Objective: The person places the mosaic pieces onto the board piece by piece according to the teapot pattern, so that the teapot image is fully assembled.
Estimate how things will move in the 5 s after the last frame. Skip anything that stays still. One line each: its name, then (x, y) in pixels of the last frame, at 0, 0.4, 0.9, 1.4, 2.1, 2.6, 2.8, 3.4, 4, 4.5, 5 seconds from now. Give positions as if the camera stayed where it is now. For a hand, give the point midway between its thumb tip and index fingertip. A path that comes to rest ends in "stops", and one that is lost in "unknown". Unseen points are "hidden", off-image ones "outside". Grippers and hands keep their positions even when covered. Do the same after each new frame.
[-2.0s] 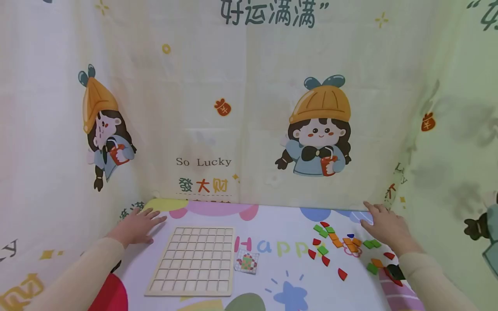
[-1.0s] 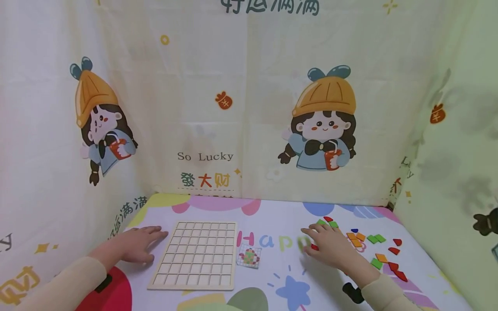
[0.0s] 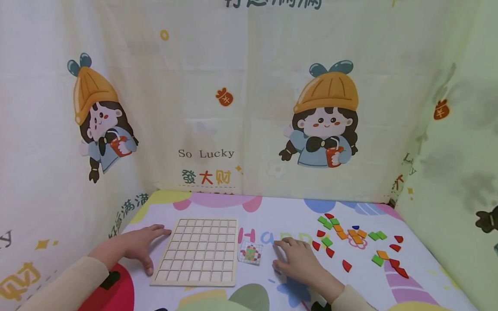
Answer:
wooden grid board: (198, 251) (198, 251) (198, 251) (198, 251) (210, 251) (219, 252) (222, 251) (235, 252) (248, 252) (258, 253) (259, 253)
teapot pattern card: (250, 254) (250, 254) (250, 253) (257, 253) (270, 254) (275, 254) (278, 254) (289, 253) (298, 254) stops
left hand: (160, 254) (162, 254) (162, 254) (163, 254) (174, 253) (184, 253) (188, 253) (199, 252) (213, 253) (223, 252) (226, 253)
right hand: (274, 258) (259, 256) (258, 259) (265, 259) (278, 259) (283, 258) (286, 259) (298, 258) (307, 258) (301, 255) (299, 259)

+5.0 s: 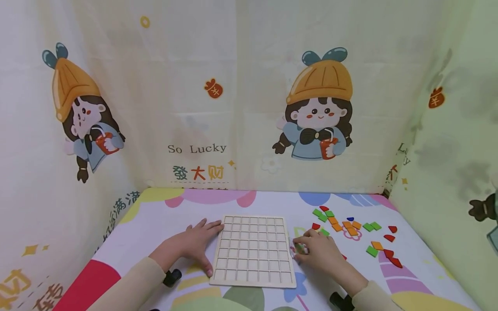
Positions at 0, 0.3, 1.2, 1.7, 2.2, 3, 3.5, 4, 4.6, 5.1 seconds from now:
blue semicircle piece: (350, 219) (350, 219) (350, 219) (347, 217) (339, 212) (307, 207) (279, 214) (262, 215) (252, 218) (252, 220)
right hand: (294, 254) (299, 246) (357, 217) (353, 221) (343, 216) (306, 212) (279, 217) (261, 220) (253, 221) (254, 224)

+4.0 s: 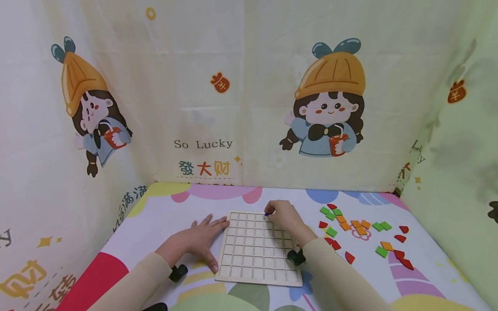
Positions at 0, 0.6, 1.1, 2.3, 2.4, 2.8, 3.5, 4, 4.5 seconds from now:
blue semicircle piece: (268, 213) (258, 215) stops
right hand: (267, 218) (259, 219) (259, 221) (266, 222) (270, 224) (288, 227) (325, 229) (323, 228) (319, 224)

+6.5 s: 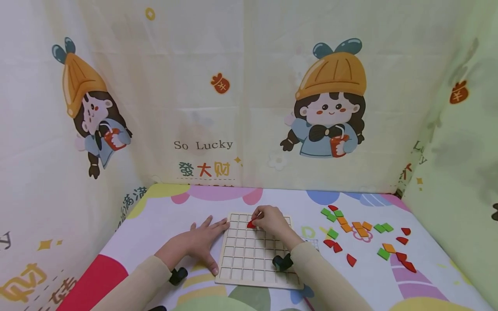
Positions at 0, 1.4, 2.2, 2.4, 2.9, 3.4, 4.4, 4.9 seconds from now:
orange square piece: (346, 228) (346, 228) (344, 227) (344, 227) (342, 227) (338, 224) (286, 214) (264, 216)
right hand: (252, 224) (266, 220) (315, 229) (329, 228) (341, 230) (335, 230) (281, 222) (260, 225)

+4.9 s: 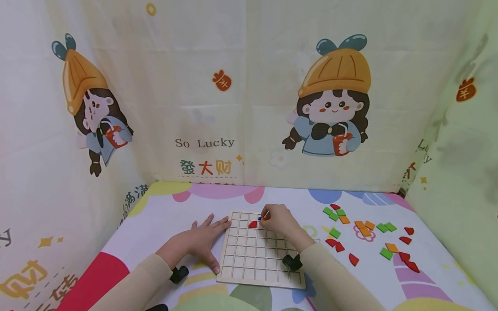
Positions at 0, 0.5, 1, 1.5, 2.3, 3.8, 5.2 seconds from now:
orange square piece: (265, 215) (262, 220) (261, 224) stops
red quarter-circle piece: (335, 206) (335, 206) (335, 206) (335, 206) hidden (325, 209) (272, 222)
right hand: (262, 224) (258, 225) (263, 228) (282, 218) (324, 211) (325, 218) (272, 223)

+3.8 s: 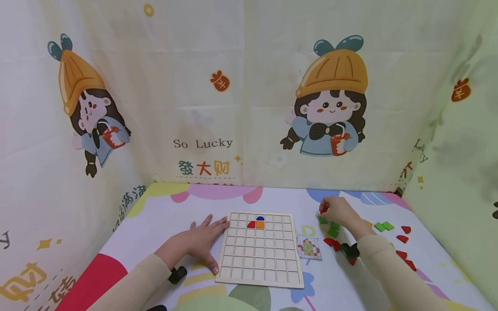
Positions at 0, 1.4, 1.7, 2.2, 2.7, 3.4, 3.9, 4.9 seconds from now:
red quarter-circle piece: (323, 208) (270, 222) (268, 223) stops
green square piece: (322, 219) (322, 219) (322, 219) (322, 219) (322, 220) (322, 220) (321, 224) (303, 223)
right hand: (323, 217) (271, 223) (267, 224) (270, 228) (290, 222) (325, 225) (323, 229) (307, 227)

